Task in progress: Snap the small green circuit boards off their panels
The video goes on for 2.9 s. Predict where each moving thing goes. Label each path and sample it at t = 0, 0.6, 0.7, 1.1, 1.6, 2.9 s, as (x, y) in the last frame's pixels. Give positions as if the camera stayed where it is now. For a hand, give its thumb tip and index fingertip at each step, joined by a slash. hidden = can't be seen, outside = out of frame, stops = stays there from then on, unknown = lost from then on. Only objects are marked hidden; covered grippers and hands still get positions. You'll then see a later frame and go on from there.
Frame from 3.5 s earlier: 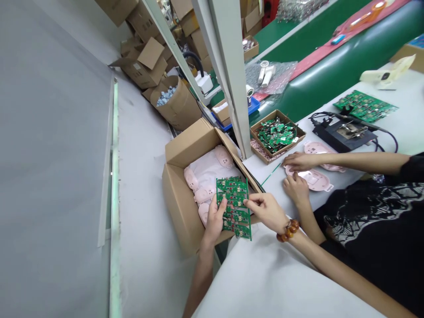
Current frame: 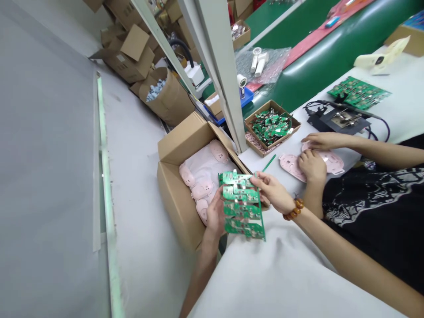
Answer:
green circuit board panel: (242, 206) (249, 215) (250, 215) (253, 217) (249, 222) (242, 223)
left hand: (219, 189)/(232, 189) (236, 192)/(236, 192) (241, 194)/(239, 192) (243, 196)/(242, 199) (236, 196)/(234, 197) (234, 206)/(231, 208)
right hand: (248, 178)/(253, 185) (251, 190)/(265, 198) (253, 192)/(268, 200) (256, 193)/(266, 203) (256, 209)/(271, 216) (258, 231)/(268, 237)

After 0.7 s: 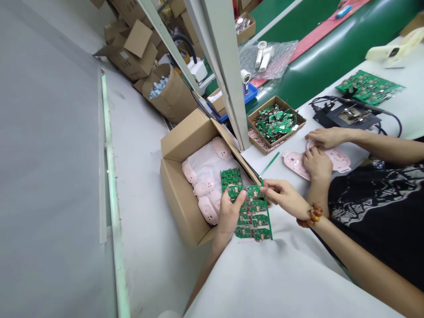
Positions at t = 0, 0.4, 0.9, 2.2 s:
green circuit board panel: (252, 212) (254, 214) (251, 219) (244, 220)
left hand: (243, 191)/(241, 190) (245, 193)/(243, 196) (238, 193)/(236, 194) (236, 203)/(232, 205)
right hand: (255, 189)/(270, 197) (258, 190)/(268, 201) (257, 206)/(273, 213) (259, 229)/(269, 234)

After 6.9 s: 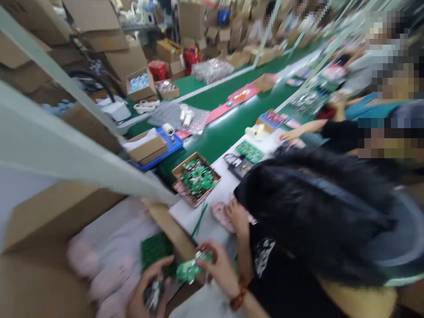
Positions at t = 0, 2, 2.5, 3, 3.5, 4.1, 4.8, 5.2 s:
green circuit board panel: hidden hidden hidden (156, 313) (152, 299) (137, 301) (169, 301) (179, 310)
small green circuit boards: (193, 268) (209, 280) (195, 284) (180, 289) (172, 274) (204, 182) hidden hidden
right hand: (195, 260)/(196, 255) (207, 280)/(208, 279) unknown

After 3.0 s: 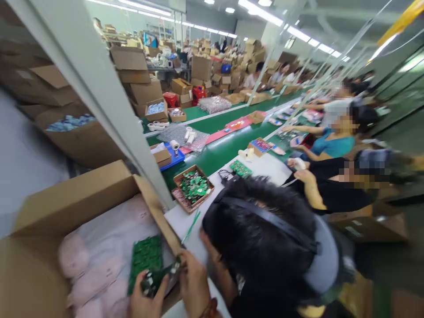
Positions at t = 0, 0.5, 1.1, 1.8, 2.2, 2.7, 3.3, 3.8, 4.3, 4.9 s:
green circuit board panel: (151, 283) (149, 271) (140, 264) (164, 270) (172, 277) (176, 278) (179, 268) (181, 277) (180, 257) (189, 273)
small green circuit boards: (172, 269) (170, 248) (201, 185) hidden hidden hidden hidden hidden hidden hidden
small green circuit boards: hidden hidden hidden hidden hidden hidden (189, 268) (193, 267) (206, 257) (205, 263)
left hand: (168, 273)/(154, 275) (162, 262)/(153, 261) (146, 254)/(145, 246) (168, 255)/(166, 251) (174, 260)/(176, 260) (180, 258)/(181, 266) (184, 252)/(179, 264) (188, 264)/(189, 270) (189, 248)/(186, 251) (196, 265)/(196, 264)
right hand: (178, 277)/(173, 257) (163, 252)/(163, 250) (189, 185)/(194, 182) (172, 249)/(170, 244) (182, 260)/(178, 259) (189, 263)/(185, 262) (196, 260)/(193, 262) (201, 258)/(199, 259) (216, 250)/(212, 249) (209, 263)/(203, 259)

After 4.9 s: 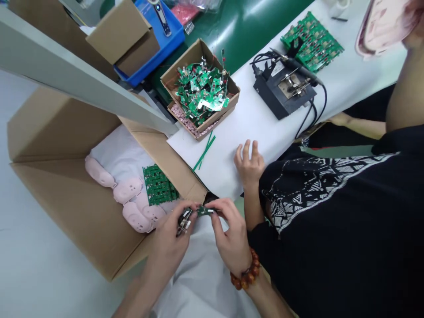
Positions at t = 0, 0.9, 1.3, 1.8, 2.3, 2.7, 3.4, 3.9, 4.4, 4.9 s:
green circuit board panel: (185, 221) (182, 224) (183, 226) (190, 227) (171, 218) (169, 219) (127, 248) (67, 290) (36, 289) (37, 287)
small green circuit boards: (208, 211) (204, 219) (204, 222) (207, 224) (200, 215) (197, 213) (153, 236) (96, 272) (190, 103) (167, 96)
left hand: (196, 213)/(198, 209) (191, 217)/(190, 212) (191, 219)/(191, 215) (197, 220)/(197, 217) (185, 214)/(183, 210) (176, 215)/(176, 212) (137, 237)/(140, 229) (86, 285)/(89, 277) (35, 280)/(60, 249) (53, 288)/(74, 245)
right hand: (215, 213)/(205, 208) (200, 218)/(199, 220) (200, 220)/(199, 224) (207, 222)/(203, 233) (205, 214)/(210, 218) (179, 218)/(201, 207) (145, 242)/(145, 222) (60, 291)/(72, 274) (176, 99)/(182, 97) (159, 103)/(159, 83)

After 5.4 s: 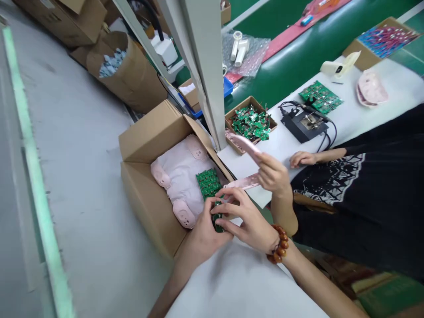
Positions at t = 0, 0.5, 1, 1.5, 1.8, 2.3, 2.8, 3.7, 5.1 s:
green circuit board panel: (218, 216) (214, 207) (208, 198) (234, 213) (234, 212) (234, 209) (232, 203) (235, 205) (223, 193)
small green circuit boards: hidden (243, 209) (256, 198) (256, 202) (255, 204) (253, 205) (253, 198) (250, 194) (268, 128)
left hand: (231, 229)/(224, 202) (229, 204)/(215, 198) (216, 194)/(212, 188) (242, 209)/(242, 203) (241, 205)/(242, 204) (241, 204)/(240, 204) (241, 198)/(239, 195) (241, 199)/(240, 200) (230, 190)/(214, 175)
right hand: (219, 219)/(212, 213) (242, 204)/(241, 199) (261, 197)/(254, 198) (250, 205)/(249, 205) (248, 207)/(246, 207) (246, 205)/(249, 209) (253, 195)/(256, 196) (249, 195)/(247, 184) (238, 150)/(235, 153)

